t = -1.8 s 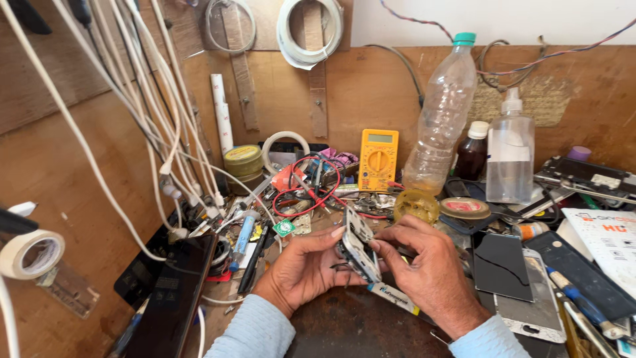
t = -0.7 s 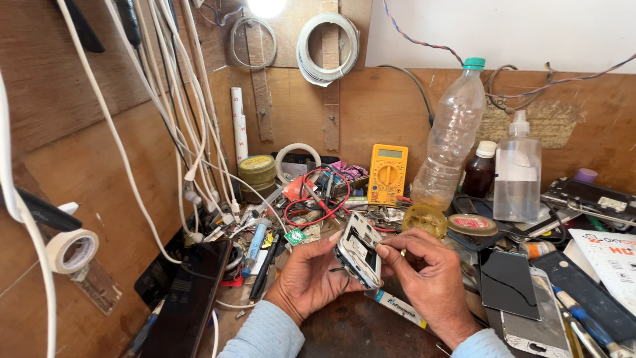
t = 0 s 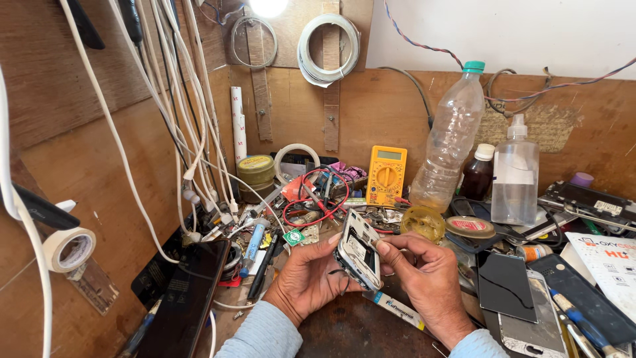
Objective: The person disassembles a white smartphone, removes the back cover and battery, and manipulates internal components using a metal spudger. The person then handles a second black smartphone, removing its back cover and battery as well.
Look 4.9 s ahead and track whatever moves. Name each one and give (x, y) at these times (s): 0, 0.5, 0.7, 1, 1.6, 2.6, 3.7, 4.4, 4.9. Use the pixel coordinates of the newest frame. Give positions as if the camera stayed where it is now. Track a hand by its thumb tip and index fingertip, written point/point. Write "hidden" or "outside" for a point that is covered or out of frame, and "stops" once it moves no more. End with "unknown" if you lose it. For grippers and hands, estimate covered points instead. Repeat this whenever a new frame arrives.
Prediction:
white smartphone housing frame: (360, 251) (361, 252) (368, 251) (372, 250) (356, 262) (356, 269) (356, 265) (354, 249) (352, 248)
dark smartphone inner chassis with circuit board: (359, 255) (360, 255) (368, 254) (372, 253) (354, 268) (353, 271) (354, 267) (354, 253) (352, 245)
left hand: (333, 235)/(368, 232) (336, 238)/(367, 230) (344, 240)/(374, 229) (350, 245)/(372, 220) (341, 222)/(377, 234) (349, 232)/(382, 248) (343, 226)/(373, 230) (331, 216)/(363, 229) (360, 222)/(343, 219)
right hand: (382, 246)/(375, 240) (384, 249)/(378, 241) (386, 248)/(380, 242) (389, 250)/(391, 247) (374, 261)/(384, 254) (376, 260)/(390, 267) (377, 258)/(387, 262) (398, 252)/(415, 245) (370, 260)/(367, 260)

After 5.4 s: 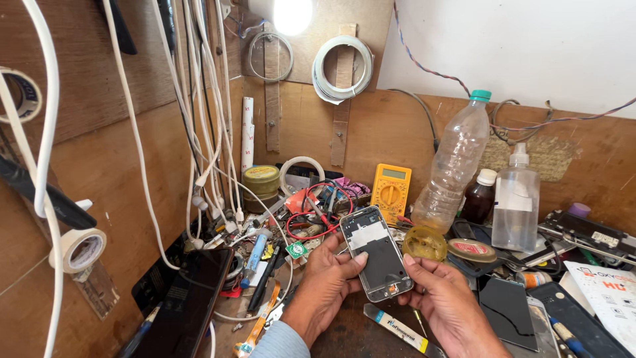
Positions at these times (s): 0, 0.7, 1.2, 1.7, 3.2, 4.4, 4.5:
white smartphone housing frame: (376, 255) (380, 255) (372, 251) (376, 256) (364, 263) stops
right hand: (411, 260)/(399, 264) (416, 259)/(404, 266) (363, 284)/(401, 255) (366, 287)/(406, 269) (377, 283)/(389, 277) stops

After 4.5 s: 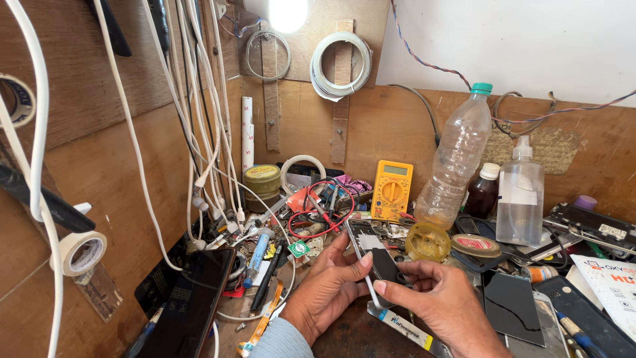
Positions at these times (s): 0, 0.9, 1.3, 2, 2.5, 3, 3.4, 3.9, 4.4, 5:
white smartphone housing frame: (368, 264) (355, 250) (353, 252) (338, 254) (352, 254) (365, 257) (374, 261) (385, 262) (390, 272) (393, 276)
dark smartphone inner chassis with circuit board: (378, 259) (396, 250) (393, 249) (397, 268) (387, 271) (386, 287) stops
left hand: (370, 257)/(368, 225) (342, 236)/(347, 221) (340, 235)/(348, 225) (333, 250)/(330, 227) (345, 248)/(342, 227) (355, 248)/(353, 229) (350, 232)/(356, 226) (345, 225)/(361, 217) (359, 233)/(371, 225) (363, 238)/(374, 229)
right hand: (381, 283)/(393, 277) (408, 272)/(409, 273) (410, 271)/(411, 272) (391, 292)/(425, 271) (389, 299)/(418, 265) (394, 267)/(398, 265) (402, 270)/(400, 265) (408, 268)/(405, 267) (397, 266)/(406, 263) (396, 268)/(410, 266)

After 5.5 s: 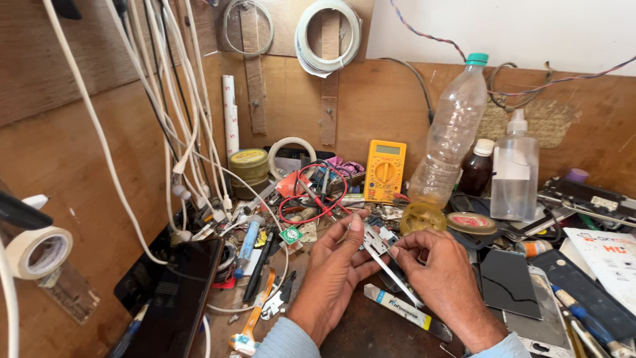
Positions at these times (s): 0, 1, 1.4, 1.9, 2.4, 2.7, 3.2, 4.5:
white smartphone housing frame: (386, 261) (390, 264) (389, 262) (390, 263) (395, 267) stops
left hand: (356, 222)/(369, 214) (363, 223)/(369, 218) (363, 224)/(369, 216) (367, 224)/(372, 219) (380, 230)/(382, 221) stops

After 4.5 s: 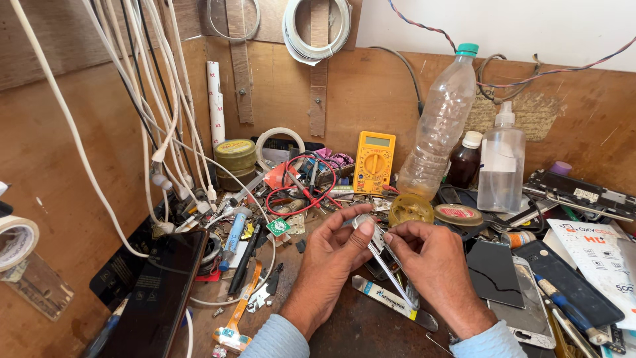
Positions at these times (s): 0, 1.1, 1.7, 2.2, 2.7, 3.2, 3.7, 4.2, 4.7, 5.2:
right hand: (388, 237)/(393, 237) (390, 247)/(387, 234) (389, 250)/(389, 242) (395, 248)/(392, 243) (392, 247)/(395, 242) (395, 239)/(399, 239) (393, 238)/(395, 237) (389, 237)/(395, 239) (396, 234)/(398, 234) (391, 240)/(394, 238)

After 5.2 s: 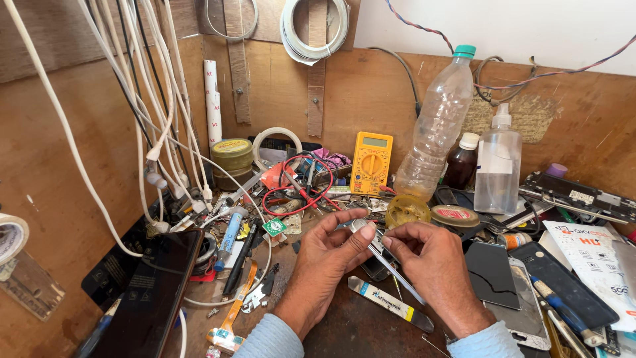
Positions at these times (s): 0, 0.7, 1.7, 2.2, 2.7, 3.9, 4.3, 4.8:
white smartphone housing frame: (388, 261) (385, 262) (385, 261) (382, 259) (366, 251) (348, 259) stops
left hand: (369, 229)/(366, 214) (370, 230)/(367, 215) (368, 228)/(367, 215) (363, 227)/(363, 215) (349, 220)/(348, 202) (350, 235)/(338, 219) stops
right hand: (387, 241)/(391, 238) (386, 241)/(391, 238) (386, 245)/(390, 239) (385, 243)/(388, 240) (386, 236)/(392, 256) (370, 246)/(375, 251) stops

